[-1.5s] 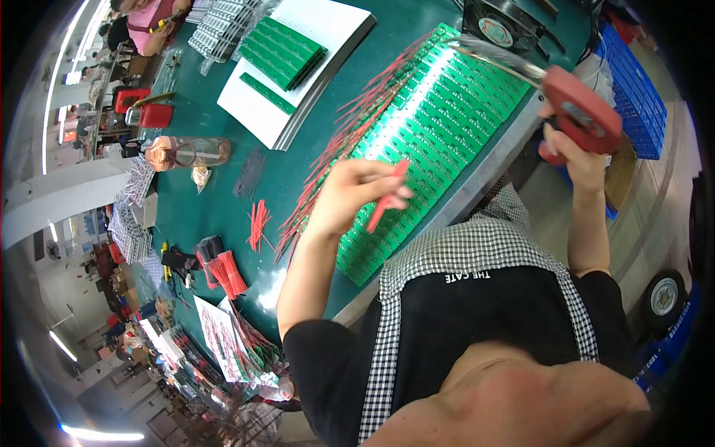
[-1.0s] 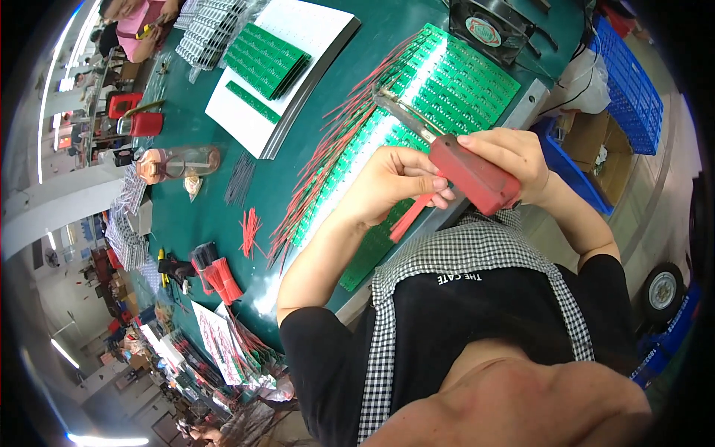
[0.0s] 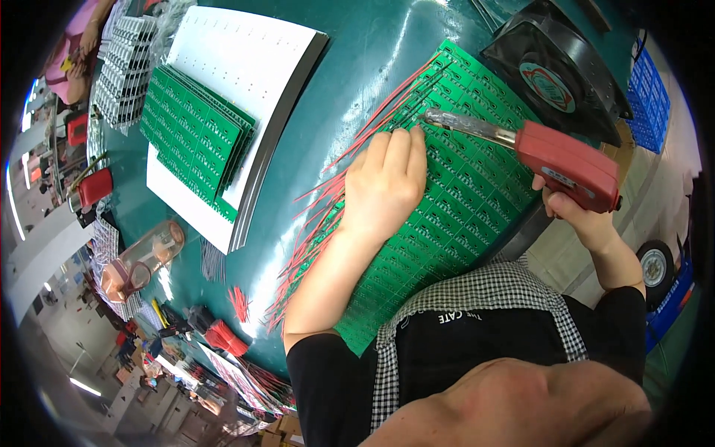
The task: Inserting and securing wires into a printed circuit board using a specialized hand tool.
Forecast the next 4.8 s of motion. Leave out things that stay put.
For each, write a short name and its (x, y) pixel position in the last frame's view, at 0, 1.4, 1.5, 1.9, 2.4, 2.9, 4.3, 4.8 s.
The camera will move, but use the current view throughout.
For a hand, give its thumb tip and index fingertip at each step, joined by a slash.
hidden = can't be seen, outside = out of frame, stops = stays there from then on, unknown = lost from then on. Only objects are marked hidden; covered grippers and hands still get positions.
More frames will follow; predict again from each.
red soldering gun: (556, 161) (557, 165) (558, 166) (570, 155) (567, 157) (575, 160) (584, 159) (587, 160)
left hand: (408, 156)/(415, 131) (410, 155)/(414, 130) (411, 154)/(415, 130) (416, 151)/(421, 127) (428, 136)/(432, 117) (429, 139)/(433, 115) (445, 125)/(451, 102) (445, 129)/(451, 103)
right hand: (549, 198)/(541, 160) (548, 208)/(542, 148) (550, 206)/(545, 144) (559, 197)/(557, 161) (560, 201)/(562, 157) (563, 204)/(563, 158) (573, 203)/(577, 166) (575, 202)/(577, 163)

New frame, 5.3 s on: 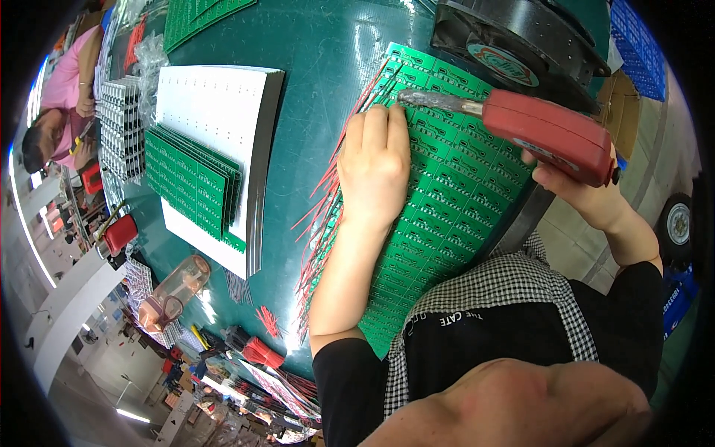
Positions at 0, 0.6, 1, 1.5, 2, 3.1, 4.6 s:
red soldering gun: (538, 131) (549, 134) (544, 130) (548, 134) (550, 136) (548, 133) (557, 145)
left hand: (394, 133)/(395, 107) (398, 121)/(400, 98) (402, 114)/(402, 91) (403, 118)/(402, 94) (397, 118)/(405, 97) stops
right hand: (536, 179)/(532, 133) (539, 183)/(535, 131) (536, 180)/(534, 129) (538, 179)/(537, 141) (541, 182)/(541, 149) (542, 180)/(541, 141) (547, 190)/(547, 149)

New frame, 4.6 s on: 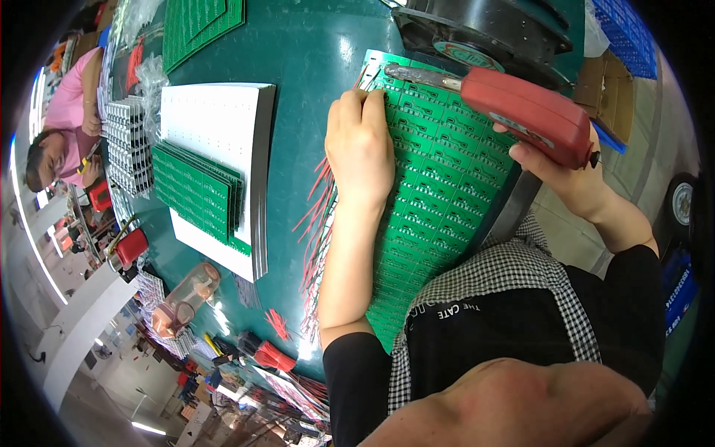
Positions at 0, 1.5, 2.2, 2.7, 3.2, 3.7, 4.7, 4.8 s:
red soldering gun: (516, 111) (508, 112) (592, 6) hidden (666, 208) (575, 271) (586, 170) (572, 168)
bunch of short red wires: (277, 324) (277, 324) (277, 324) (277, 324) (277, 324) (276, 317) (262, 306) (264, 310)
right hand: (513, 154)/(508, 116) (504, 154)/(505, 109) (571, 26)/outside unknown

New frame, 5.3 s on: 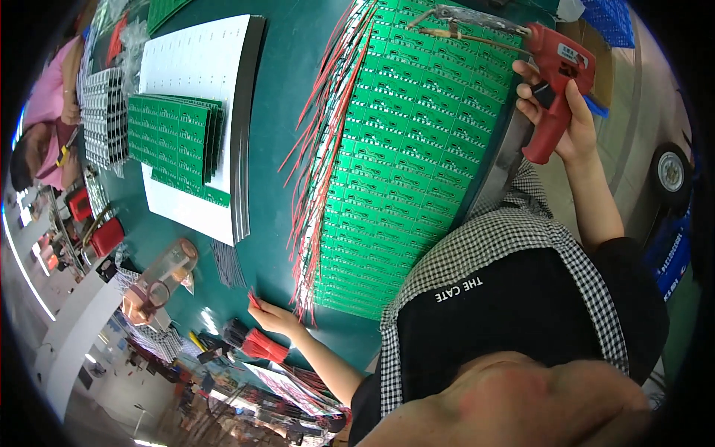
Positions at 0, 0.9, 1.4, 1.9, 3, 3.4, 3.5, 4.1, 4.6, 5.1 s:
red soldering gun: (555, 63) (560, 67) (569, 72) (551, 64) stops
right hand: (571, 80)/(523, 53) (574, 86)/(535, 67) (586, 94)/(542, 75) (566, 83)/(528, 66) (560, 83)/(522, 71) (557, 82)/(520, 64) stops

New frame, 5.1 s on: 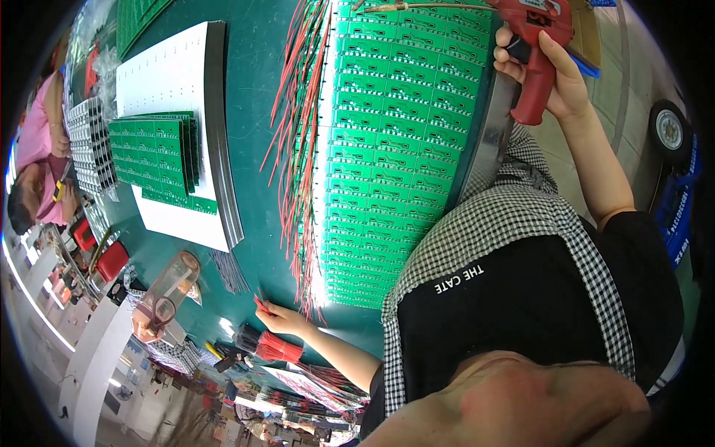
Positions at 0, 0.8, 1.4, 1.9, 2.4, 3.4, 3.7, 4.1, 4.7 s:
right hand: (545, 33)/(500, 21) (545, 33)/(501, 24) (545, 32)/(500, 25) (543, 32)/(502, 26) (544, 31)/(503, 23) (546, 30)/(506, 24) (549, 30)/(506, 19) (553, 31)/(509, 19) (561, 39)/(514, 15)

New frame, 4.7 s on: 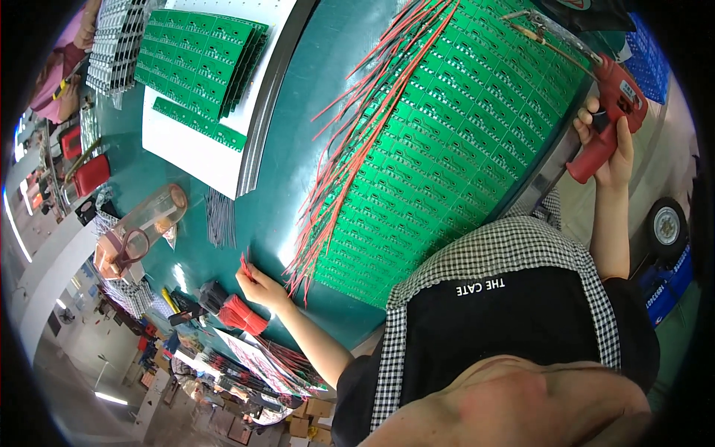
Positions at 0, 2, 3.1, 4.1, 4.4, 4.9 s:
red soldering gun: (617, 98) hidden (603, 77) (592, 79) stops
bunch of short red wires: (246, 267) (246, 244) (244, 235) (240, 251) stops
left hand: (247, 265)/(246, 263) (247, 246)/(248, 251) (247, 242)/(248, 246) (247, 257)/(248, 258) stops

